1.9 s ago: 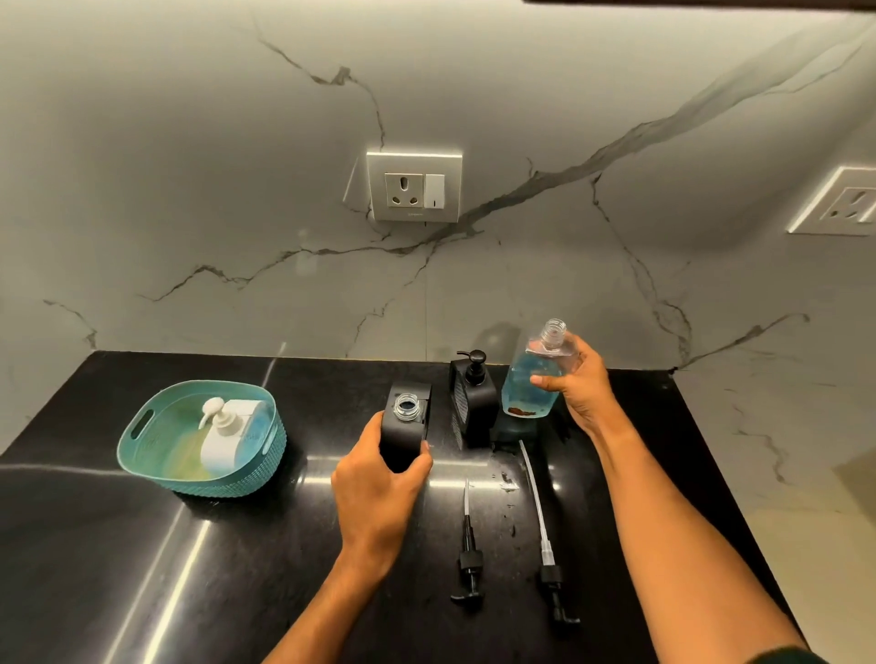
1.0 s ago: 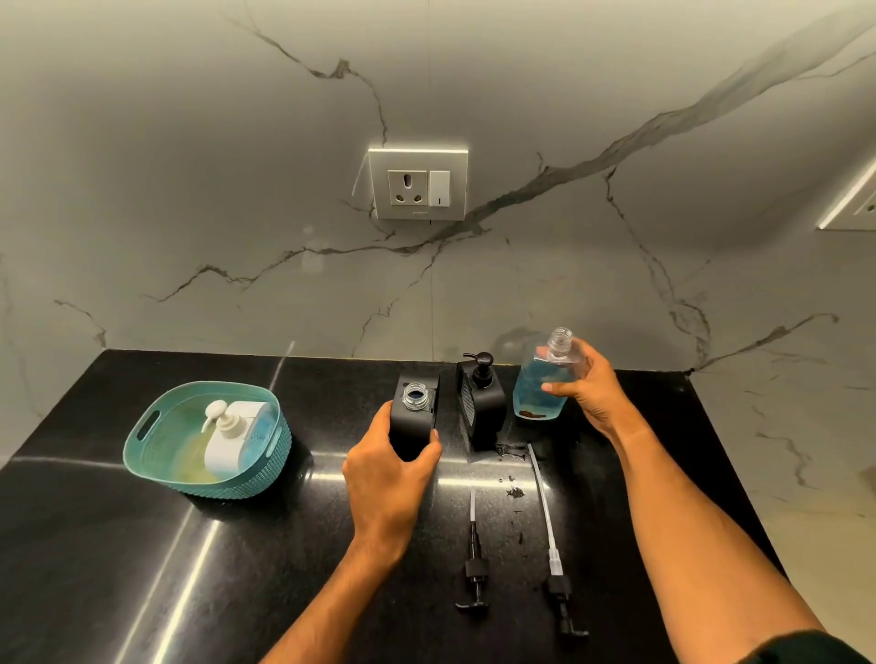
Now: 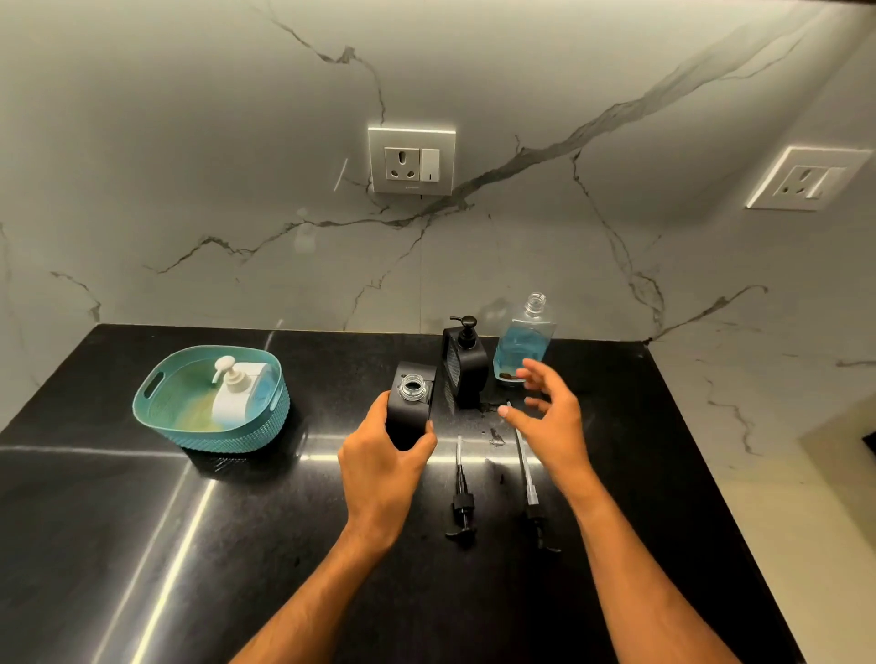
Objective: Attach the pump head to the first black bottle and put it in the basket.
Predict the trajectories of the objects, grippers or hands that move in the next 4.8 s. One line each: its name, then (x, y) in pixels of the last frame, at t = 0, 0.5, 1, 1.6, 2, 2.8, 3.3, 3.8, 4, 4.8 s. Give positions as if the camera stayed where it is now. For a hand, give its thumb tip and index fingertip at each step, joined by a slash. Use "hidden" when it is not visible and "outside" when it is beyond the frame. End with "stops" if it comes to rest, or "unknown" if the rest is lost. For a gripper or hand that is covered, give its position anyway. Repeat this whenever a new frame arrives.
black dispenser bottle: (409, 405) (399, 438) (392, 450) (392, 451) (406, 450) (402, 437) (396, 433) (402, 425) (403, 422) (399, 418)
black pump head with short tube: (463, 502) (459, 487) (470, 444) (445, 410) (412, 406) (407, 400) (403, 396) (407, 387) (408, 383) (408, 377)
left hand: (434, 426)/(414, 401) (424, 460)/(406, 438) (417, 470)/(394, 444) (417, 468)/(392, 440) (431, 473)/(412, 440) (423, 454)/(404, 430) (422, 446)/(398, 419) (425, 442)/(400, 408) (425, 440)/(402, 409) (422, 435)/(403, 402)
right hand: (500, 415)/(521, 366) (438, 498)/(468, 479) (465, 452)/(476, 438) (428, 417)/(445, 378) (403, 425)/(412, 378) (405, 434)/(423, 361) (404, 422)/(425, 368) (403, 414)/(411, 357) (392, 410)/(412, 365) (400, 403)/(405, 368)

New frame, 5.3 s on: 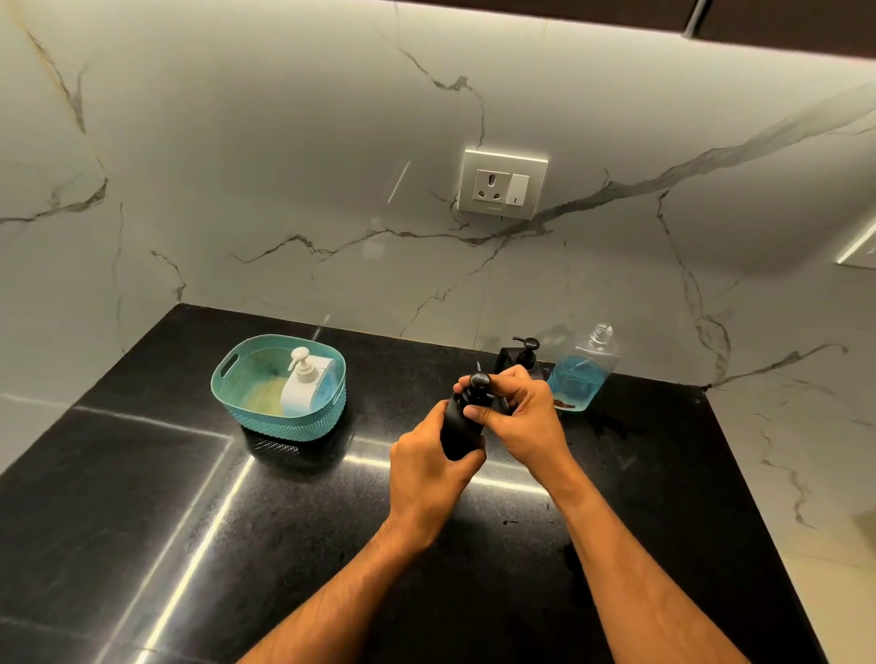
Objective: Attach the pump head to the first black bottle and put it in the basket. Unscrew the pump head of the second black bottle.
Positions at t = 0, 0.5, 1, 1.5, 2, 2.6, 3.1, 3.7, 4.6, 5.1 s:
black dispenser bottle: (463, 426) (460, 426) (433, 408) (347, 364) (263, 310) (276, 341) (284, 365) (285, 382) (278, 379) (268, 390)
black pump head with short tube: (479, 387) (474, 387) (441, 374) (351, 324) (261, 272) (270, 314) (286, 343) (284, 358) (274, 356) (273, 357)
left hand: (485, 443)/(468, 407) (484, 444)/(465, 416) (452, 433)/(435, 401) (360, 385)/(336, 354) (267, 334)/(242, 297) (266, 361)/(254, 333) (286, 389)/(269, 361) (285, 407)/(272, 374) (288, 401)/(252, 360) (439, 402)/(412, 351)
right hand: (469, 413)/(466, 379) (458, 411)/(473, 379) (417, 433)/(440, 363) (319, 387)/(349, 319) (222, 324)/(259, 273) (237, 353)/(268, 321) (255, 379)/(287, 349) (272, 379)/(286, 365) (294, 367)/(321, 344) (453, 368)/(479, 343)

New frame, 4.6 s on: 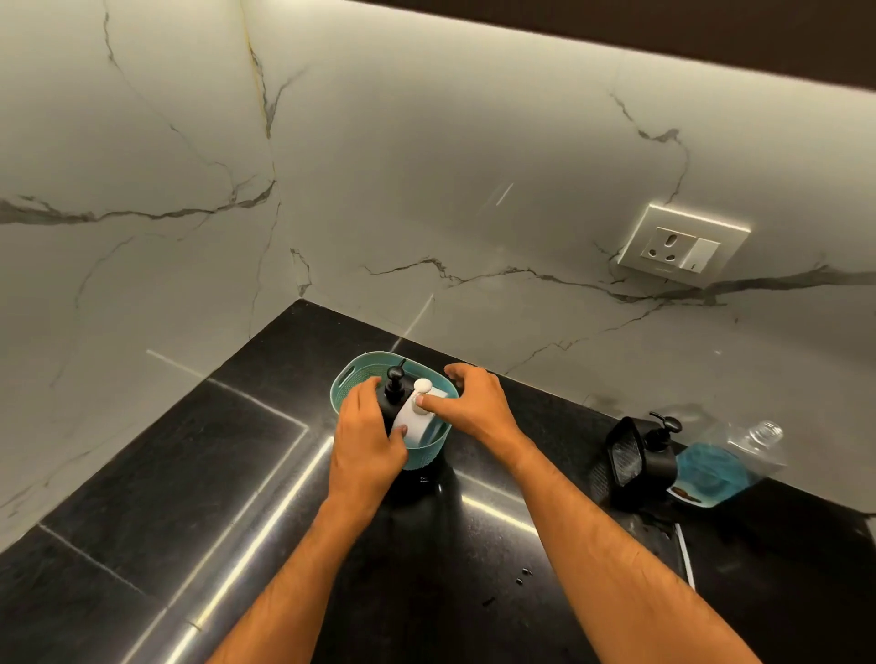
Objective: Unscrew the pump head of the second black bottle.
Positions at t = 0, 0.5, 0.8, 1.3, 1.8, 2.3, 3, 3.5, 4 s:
black square dispenser bottle: (639, 463) (639, 463) (635, 454) (623, 454) (611, 457) (592, 466) (598, 512) (597, 525) (589, 528)
black pump head with short tube: (662, 431) (662, 431) (663, 431) (652, 431) (638, 434) (628, 443) (663, 494) (669, 512) (656, 508)
left hand: (405, 431)/(379, 382) (567, 473)/(545, 410) (632, 489)/(606, 421) (636, 471)/(641, 430) (620, 463)/(611, 396) (618, 490)/(603, 443) (687, 581)/(619, 515) (663, 584)/(617, 526) (649, 588)/(603, 529)
right hand: (418, 399)/(442, 376) (589, 439)/(619, 415) (653, 471)/(689, 455) (635, 462)/(660, 451) (635, 468)/(660, 440) (636, 487)/(656, 445) (640, 503)/(671, 496) (650, 543)/(660, 511) (628, 511)/(662, 514)

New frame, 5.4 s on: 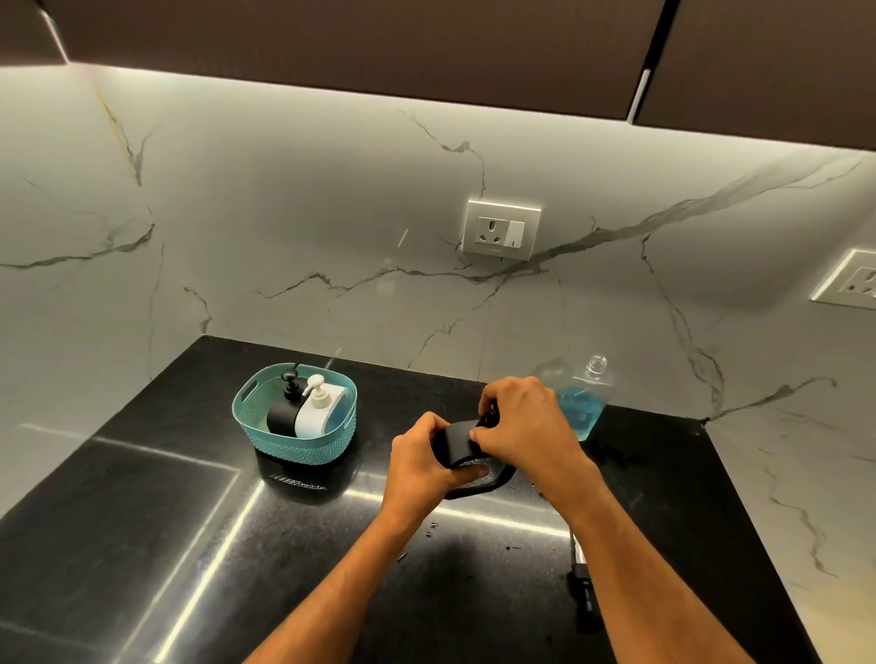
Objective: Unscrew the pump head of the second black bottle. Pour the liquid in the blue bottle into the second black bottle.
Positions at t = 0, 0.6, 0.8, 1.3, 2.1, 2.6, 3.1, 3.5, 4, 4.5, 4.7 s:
clear bottle of blue liquid: (584, 398) (584, 398) (584, 398) (584, 398) (584, 398) (584, 398) (584, 398) (585, 393) (580, 398) (579, 388) (570, 380)
black square dispenser bottle: (469, 457) (465, 451) (460, 444) (453, 447) (447, 468) (449, 470) (460, 447) (472, 420) (485, 407) (475, 401) (474, 401)
black pump head with short tube: (490, 415) (507, 391) (511, 393) (517, 441) (520, 507) (522, 505) (523, 527) stops
left hand: (487, 469)/(454, 437) (472, 467)/(444, 436) (469, 461)/(439, 435) (464, 470)/(433, 450) (472, 485)/(434, 479) (467, 489)/(447, 476) (479, 470)/(463, 456) (490, 442)/(475, 429) (502, 427)/(488, 415) (493, 418)/(477, 410) (495, 417)/(478, 415)
right hand: (472, 426)/(480, 411) (499, 398)/(490, 384) (493, 397)/(498, 383) (513, 454)/(525, 441) (510, 522)/(523, 501) (505, 504)/(531, 485) (573, 427)/(611, 405) (574, 413)/(614, 384) (562, 411)/(589, 392) (555, 402)/(585, 384) (545, 397)/(579, 369)

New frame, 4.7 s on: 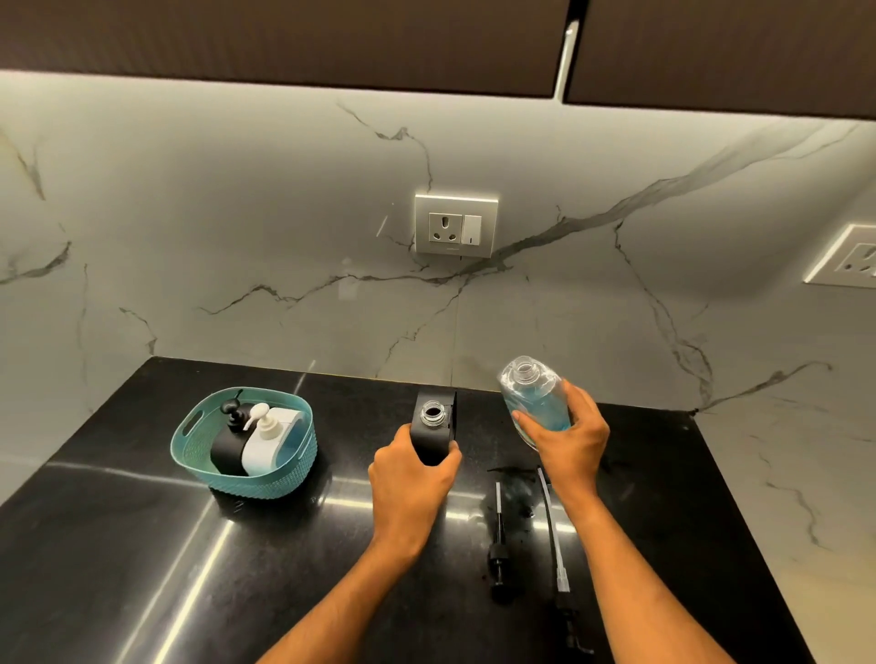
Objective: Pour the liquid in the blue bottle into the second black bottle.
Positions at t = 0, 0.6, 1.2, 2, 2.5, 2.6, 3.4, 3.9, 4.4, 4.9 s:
clear bottle of blue liquid: (535, 400) (451, 475) (455, 537) (456, 563) (445, 567) (444, 566) (451, 564) (448, 554) (447, 540) (446, 533)
black square dispenser bottle: (433, 426) (422, 451) (425, 465) (429, 473) (428, 470) (428, 470) (429, 469) (429, 466) stops
left hand: (456, 444)/(438, 441) (443, 475)/(419, 465) (447, 491)/(416, 473) (450, 501)/(420, 479) (449, 500)/(417, 476) (448, 499)/(416, 474) (449, 498)/(416, 472) (447, 494)/(415, 467) (447, 493)/(416, 471) (446, 489)/(414, 463)
right hand: (513, 413)/(550, 379) (497, 448)/(523, 394) (506, 473)/(516, 415) (520, 479)/(519, 416) (518, 478)/(515, 415) (518, 479)/(515, 415) (520, 476)/(517, 413) (517, 471)/(514, 408) stops

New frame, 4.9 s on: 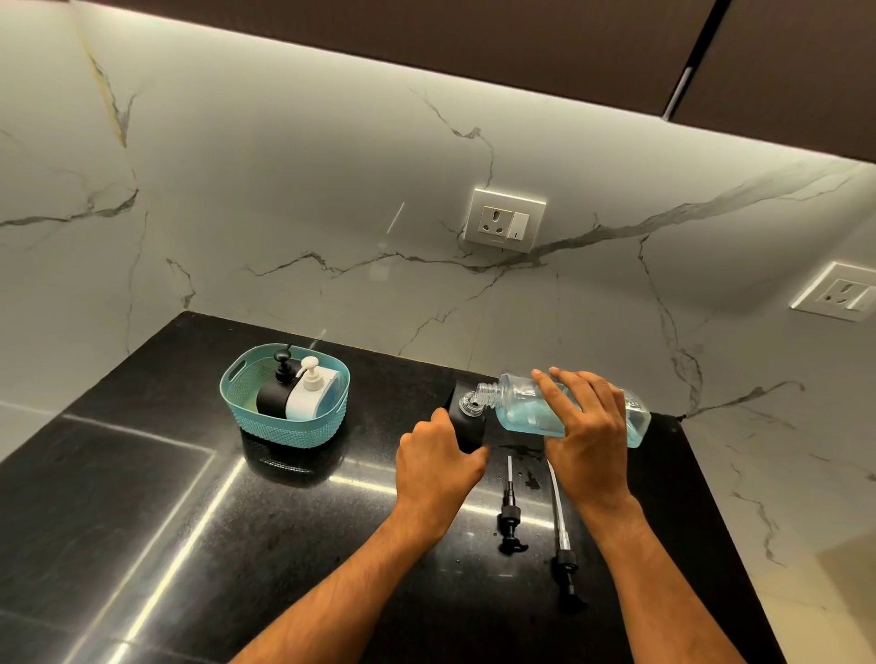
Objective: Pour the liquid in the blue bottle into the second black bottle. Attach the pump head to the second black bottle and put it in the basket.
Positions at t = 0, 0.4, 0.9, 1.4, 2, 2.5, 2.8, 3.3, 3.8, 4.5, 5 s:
clear bottle of blue liquid: (564, 408) (566, 409) (566, 408) (567, 407) (567, 407) (566, 406) (563, 407) (556, 393) (562, 389) (546, 393) (546, 393)
black square dispenser bottle: (468, 416) (470, 417) (470, 417) (471, 418) (472, 417) (472, 415) (473, 413) (475, 402) (471, 399) (471, 393) (475, 392)
left hand: (485, 440)/(456, 417) (485, 441)/(457, 422) (487, 442)/(458, 418) (487, 440)/(458, 419) (487, 440)/(459, 419) (487, 438)/(459, 418) (488, 433)/(462, 415) (492, 424)/(467, 412) (484, 420)/(470, 413) (486, 412)/(471, 400) (491, 410)/(475, 397)
right hand: (546, 427)/(551, 372) (546, 427)/(553, 372) (547, 426)/(552, 372) (546, 427)/(552, 373) (547, 424)/(553, 371) (545, 424)/(552, 370) (547, 423)/(553, 371) (534, 414)/(568, 372) (546, 401)/(573, 366) (535, 405)/(556, 371) (538, 406)/(568, 370)

